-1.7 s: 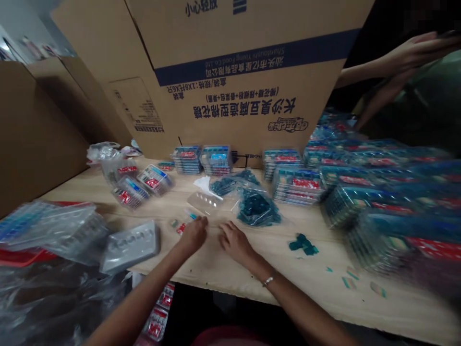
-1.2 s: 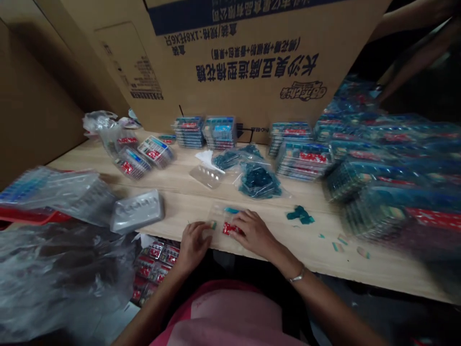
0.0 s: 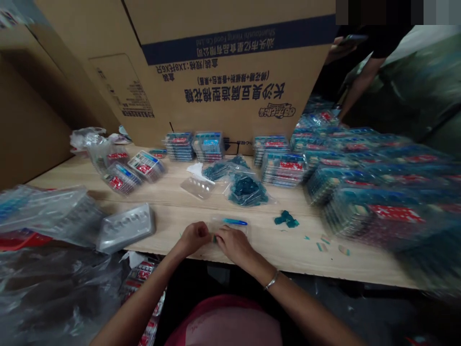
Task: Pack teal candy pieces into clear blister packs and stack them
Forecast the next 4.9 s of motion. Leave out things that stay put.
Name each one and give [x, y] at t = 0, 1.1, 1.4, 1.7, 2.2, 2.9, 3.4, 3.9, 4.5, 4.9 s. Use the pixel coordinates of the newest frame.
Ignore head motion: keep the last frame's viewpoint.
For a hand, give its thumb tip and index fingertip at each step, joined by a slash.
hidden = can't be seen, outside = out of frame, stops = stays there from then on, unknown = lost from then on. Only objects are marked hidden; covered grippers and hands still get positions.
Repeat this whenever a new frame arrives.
left hand: [212, 236]/[206, 238] [208, 251]/[210, 244] [220, 242]/[219, 237] [233, 239]/[230, 236] [219, 252]/[220, 241] [215, 250]/[216, 235] [216, 251]/[221, 245] [214, 239]/[217, 230] [207, 195]/[200, 197] [207, 194]/[200, 198]
right hand: [218, 238]/[214, 241] [217, 246]/[218, 250] [224, 240]/[220, 242] [248, 226]/[248, 233] [304, 172]/[308, 182] [227, 247]/[222, 244] [237, 251]/[231, 249] [276, 222]/[271, 216] stops

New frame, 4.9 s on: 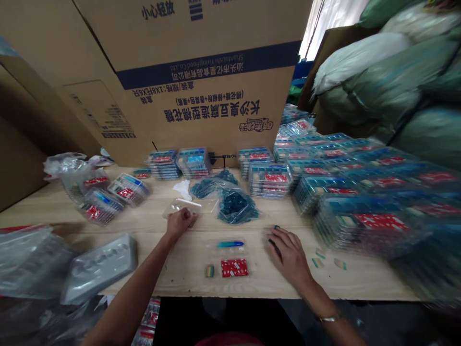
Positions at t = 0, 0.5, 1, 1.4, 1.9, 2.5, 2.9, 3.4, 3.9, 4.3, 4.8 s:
blister pack with red card and blue pen: [228, 259] [222, 256] [204, 244] [199, 235] stops
clear blister tray: [183, 209] [182, 209] [176, 202] [254, 283] [228, 274] [241, 275] [238, 273] [238, 274] [241, 274] [245, 274] [245, 274]
teal candy piece: hidden hidden hidden hidden [276, 262] [285, 267] [283, 261] [274, 261] [261, 277] stops
teal candy piece: hidden hidden hidden hidden hidden hidden hidden hidden hidden [288, 257] [271, 320]
left hand: [195, 215]/[188, 220] [195, 215]/[193, 216] [173, 200]/[174, 202] [214, 309]/[222, 316] [219, 298]/[225, 283] [223, 291]/[225, 275] [224, 287]/[225, 279] [223, 289]/[224, 283] [223, 288]/[225, 284] [232, 286]/[234, 278] [252, 302]/[243, 286]
right hand: [269, 245]/[263, 239] [229, 280]/[219, 262] [205, 268]/[199, 249] [269, 259]/[259, 250] [271, 252]/[273, 260] [275, 266]/[269, 253] [282, 257]/[273, 253] [271, 261]/[263, 256] [265, 268]/[258, 260] [281, 254]/[280, 253] [254, 308]/[260, 305]

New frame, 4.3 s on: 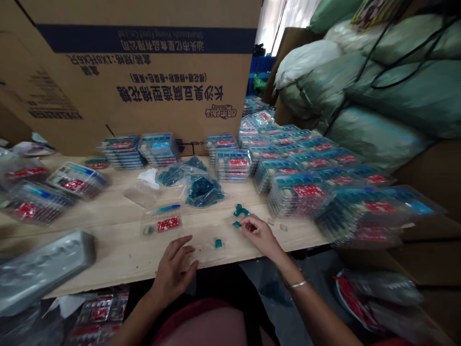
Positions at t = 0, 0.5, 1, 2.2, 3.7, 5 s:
clear blister tray: [205, 247] [205, 247] [200, 249] [193, 249] [193, 249] [200, 246]
teal candy piece: [237, 224] [211, 266] [210, 245] [203, 248] stops
teal candy piece: hidden hidden hidden [199, 270] hidden [196, 250]
teal candy piece: hidden hidden hidden hidden [202, 257] [188, 252]
left hand: [196, 260]/[197, 253] [210, 267]/[204, 257] [198, 254]/[199, 250] [198, 264]/[192, 264] [202, 261]/[196, 262] [188, 256]/[191, 247]
right hand: [239, 227]/[238, 226] [213, 272]/[219, 270] [211, 250]/[212, 255] [204, 275]/[201, 275] [206, 267]/[199, 258] [236, 217]/[234, 219]

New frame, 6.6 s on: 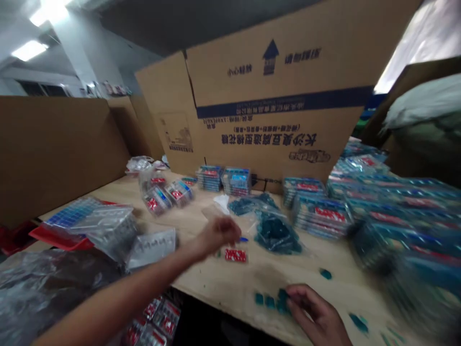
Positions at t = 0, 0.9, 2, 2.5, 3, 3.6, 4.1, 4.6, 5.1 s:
blister pack with red card and blue pen: [233, 251] [233, 251] [233, 251] [233, 251] [239, 267] [249, 293] [321, 288] [322, 201] [327, 201]
clear blister tray: [268, 300] [268, 303] [265, 309] [266, 314] [237, 254] [249, 275] [307, 272] [319, 196] hidden
teal candy piece: [294, 308] [294, 308] [288, 320] [268, 283] [254, 256] hidden hidden hidden hidden
teal candy piece: [281, 306] [281, 306] [281, 306] [283, 316] [246, 255] hidden hidden hidden hidden
teal candy piece: [270, 302] [270, 302] [270, 302] [270, 313] [238, 254] [269, 263] [310, 275] hidden hidden
teal candy piece: [259, 298] [259, 298] [259, 298] [257, 309] [230, 255] [259, 261] [294, 270] hidden hidden
teal candy piece: [283, 293] [250, 297] hidden hidden hidden hidden hidden hidden hidden
left hand: [245, 233]/[238, 234] [245, 299]/[248, 292] [235, 286]/[235, 258] [248, 327]/[259, 316] [225, 251]/[221, 237] [234, 273]/[234, 259] [249, 281]/[251, 270] [252, 286]/[254, 277] [242, 262]/[244, 261]
right hand: [287, 303]/[285, 300] [253, 300]/[249, 299] outside/[288, 314] [296, 329]/[283, 307] [252, 262]/[251, 250] [243, 333]/[246, 274] [322, 294]/[309, 275] [314, 213]/[320, 197] [291, 286]/[283, 271]

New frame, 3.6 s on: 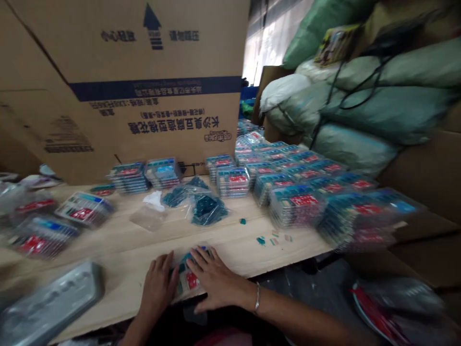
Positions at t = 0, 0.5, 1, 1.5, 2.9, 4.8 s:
blister pack with red card and blue pen: [192, 274] [234, 236] [231, 172] stops
clear blister tray: [193, 258] [229, 230] [230, 169] hidden hidden hidden
clear blister tray: [148, 217] [148, 217] [148, 217] [148, 217] [160, 248] hidden
clear plastic tray stack: [148, 217] [148, 217] [148, 217] [148, 217] [159, 246] hidden
teal candy piece: [202, 239] [227, 231] hidden hidden hidden hidden
teal candy piece: [194, 242] [217, 233] hidden hidden hidden hidden
left hand: [177, 266]/[176, 252] [191, 263]/[192, 253] [194, 266]/[196, 257] [182, 251]/[184, 249] [171, 247]/[160, 259] unknown
right hand: [192, 311]/[186, 260] [237, 240]/[228, 231] [229, 183]/[230, 170] [221, 246]/[214, 239] [185, 281]/[179, 277] [235, 224]/[231, 227]

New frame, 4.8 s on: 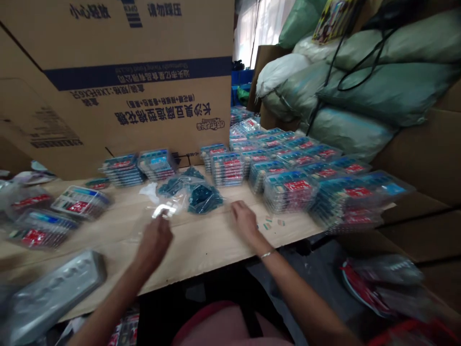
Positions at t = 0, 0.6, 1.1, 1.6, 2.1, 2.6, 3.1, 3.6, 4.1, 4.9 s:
small clump of teal candy pieces: hidden hidden hidden [205, 194] [234, 221] [232, 222] [235, 230] [239, 222] [231, 245] [210, 263]
right hand: [229, 213]/[225, 215] [218, 237]/[217, 239] [199, 211]/[196, 214] [206, 201]/[199, 197] [242, 222]/[237, 220] [232, 225]/[231, 224] [236, 230]/[240, 234] [240, 222]/[241, 223] [228, 253]/[237, 248] [214, 270]/[216, 270]

